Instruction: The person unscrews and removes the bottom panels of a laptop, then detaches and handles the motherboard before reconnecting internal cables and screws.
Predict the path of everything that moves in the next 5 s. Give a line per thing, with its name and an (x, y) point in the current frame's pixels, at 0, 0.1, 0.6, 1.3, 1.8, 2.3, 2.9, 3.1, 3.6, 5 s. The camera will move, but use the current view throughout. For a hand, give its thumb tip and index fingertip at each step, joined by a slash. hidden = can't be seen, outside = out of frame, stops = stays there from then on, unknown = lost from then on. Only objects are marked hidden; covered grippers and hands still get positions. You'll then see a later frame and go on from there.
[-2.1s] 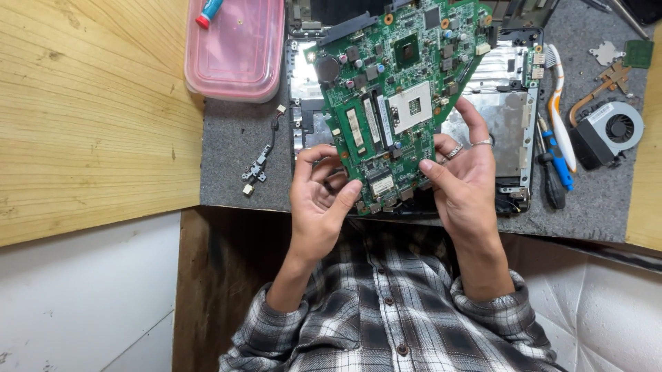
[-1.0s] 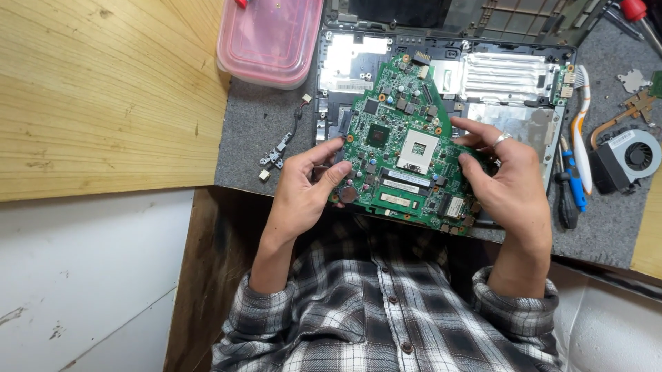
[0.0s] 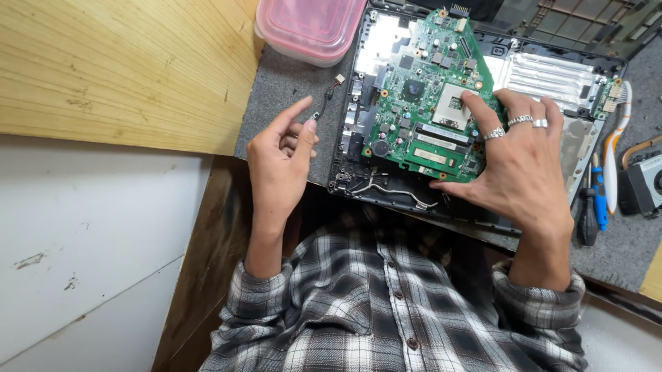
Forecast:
green laptop motherboard: (437, 103) (432, 97) (409, 96) (404, 99) (411, 97) (417, 100) (422, 97) (416, 98) (420, 98) (461, 66)
left hand: (317, 124)/(313, 99) (317, 130)/(315, 106) (337, 147)/(342, 125) (339, 146)/(341, 132) (347, 141)/(344, 129) (347, 138)/(343, 127) (357, 131)/(344, 110) (350, 134)/(334, 113) (351, 133)/(338, 113) (457, 173)/(405, 146)
right hand: (434, 192)/(467, 95) (427, 186)/(456, 90) (411, 184)/(430, 89) (413, 178)/(428, 93) (413, 176)/(436, 94) (507, 142)/(535, 91) (467, 188)/(522, 107) (460, 190)/(515, 109) (460, 187)/(516, 112) (497, 158)/(496, 144)

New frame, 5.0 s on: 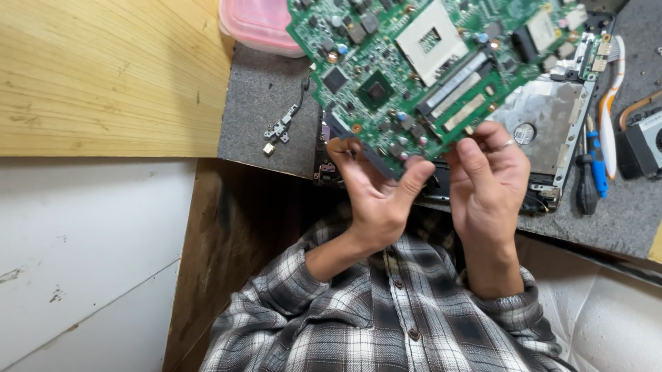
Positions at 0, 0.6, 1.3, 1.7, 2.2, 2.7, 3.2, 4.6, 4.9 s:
green laptop motherboard: (419, 52) (458, 121) (381, 62) (396, 54) (393, 71) (402, 76) (426, 53) (533, 103) (501, 71)
left hand: (426, 164)/(371, 140) (275, 90)/(281, 36) (309, 50)/(290, 10) (332, 22)/outside (316, 49)/(313, 19) (322, 55)/(311, 14) (316, 61)/(298, 27) (367, 151)/(365, 128) (343, 115)/(337, 98)
right hand: (468, 144)/(467, 129) (542, 78)/(530, 82) (441, 106)/(475, 17) (434, 117)/(476, 22) (435, 117)/(482, 31) (446, 107)/(497, 29) (495, 67)/outside unknown

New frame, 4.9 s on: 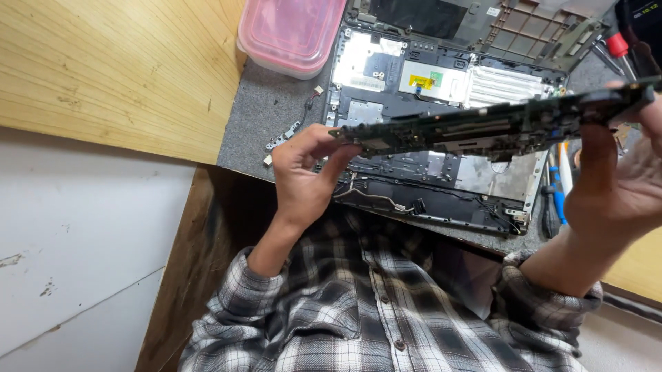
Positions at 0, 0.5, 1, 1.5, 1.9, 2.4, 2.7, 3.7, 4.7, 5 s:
green laptop motherboard: (491, 126) (484, 131) (438, 109) (446, 108) (416, 100) (397, 100) (397, 100) (397, 105) stops
left hand: (358, 150)/(353, 136) (408, 240)/(417, 152) (318, 133)/(327, 103) (337, 128)/(336, 103) (350, 122)/(334, 78) (338, 114)/(323, 81) (337, 119)/(327, 84) (333, 119)/(332, 92) (334, 118)/(327, 93) (333, 122)/(321, 94)
right hand: (599, 119)/(618, 100) (567, 98)/(483, 98) (523, 79)/(544, 18) (509, 100)/(528, 58) (482, 112)/(501, 81) (463, 126)/(474, 99) (468, 125)/(471, 101) (459, 127)/(463, 116) (462, 124)/(462, 107) (458, 123)/(460, 109)

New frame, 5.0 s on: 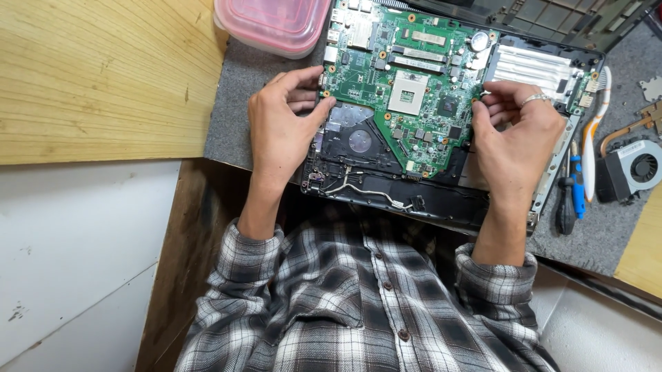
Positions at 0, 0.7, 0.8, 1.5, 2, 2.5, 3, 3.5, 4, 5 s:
left hand: (334, 100)/(320, 67) (371, 99)/(353, 53) (377, 107)/(359, 63) (422, 144)/(421, 87) (425, 158)/(432, 93) (428, 165)/(433, 91) (425, 159)/(441, 106) (418, 169)/(434, 122) (332, 128)/(327, 92) (318, 108)/(321, 80)
right hand: (480, 101)/(483, 84) (440, 125)/(464, 68) (435, 127)/(454, 75) (497, 118)/(496, 89) (475, 120)/(478, 93) (592, 166)/(582, 161) (542, 178)/(538, 175) (431, 166)/(435, 168) (404, 170)/(414, 134) (395, 177)/(400, 142)

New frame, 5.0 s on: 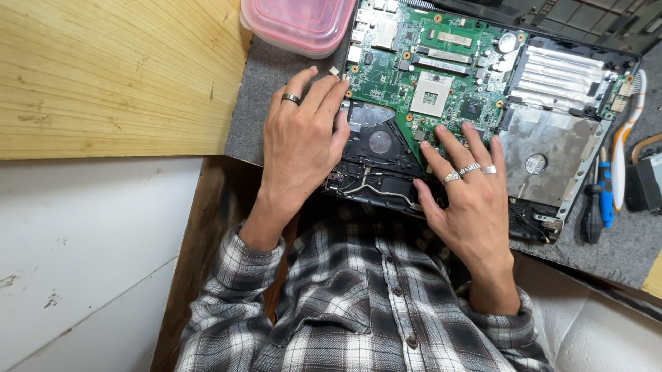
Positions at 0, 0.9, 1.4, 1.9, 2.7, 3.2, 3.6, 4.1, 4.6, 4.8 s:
left hand: (342, 108)/(346, 80) (429, 115)/(425, 58) (466, 122)/(451, 76) (459, 128)/(466, 71) (462, 125)/(474, 70) (455, 121)/(469, 77) (448, 121)/(463, 78) (443, 126)/(462, 81) stops
right hand: (417, 180)/(424, 144) (409, 186)/(435, 135) (408, 189)/(437, 139) (415, 182)/(446, 131) (414, 187)/(457, 128) (412, 189)/(452, 133) (407, 189)/(446, 135) (530, 210)/(500, 190) (598, 207)/(605, 195) (588, 201)/(608, 192)

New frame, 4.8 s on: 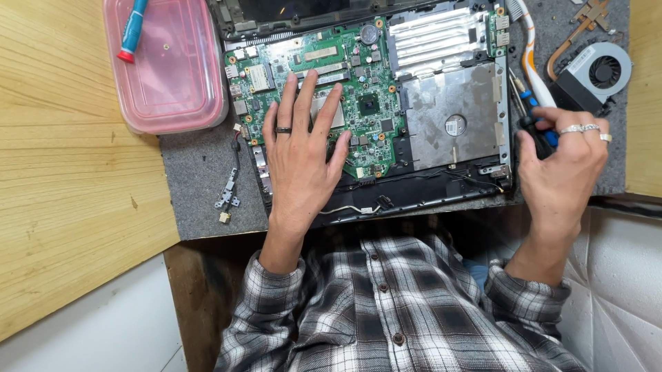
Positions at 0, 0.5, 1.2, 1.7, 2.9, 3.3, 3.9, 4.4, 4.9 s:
open laptop chassis: (376, 114) (376, 114) (376, 114) (385, 112) (378, 99) (379, 104) (382, 104) (385, 119) (387, 122)
gray laptop bottom cover: (336, 10) (336, 10) (336, 10) (336, 10) hidden hidden outside outside outside
black-handled screwdriver: (531, 126) (583, 133) (575, 169) (565, 145) (530, 119) (528, 123) (530, 125) (530, 140) (528, 139)
left hand: (346, 130)/(339, 86) (341, 131)/(337, 87) (352, 127)/(342, 80) (270, 174)/(244, 147) unknown
right hand: (525, 133)/(536, 119) (576, 147)/(591, 126) (545, 174)/(569, 183) (528, 152)/(550, 160) (484, 135)/(520, 141) (487, 138)/(520, 145) (490, 138)/(522, 146) (489, 152)/(520, 159) (487, 154)/(518, 162)

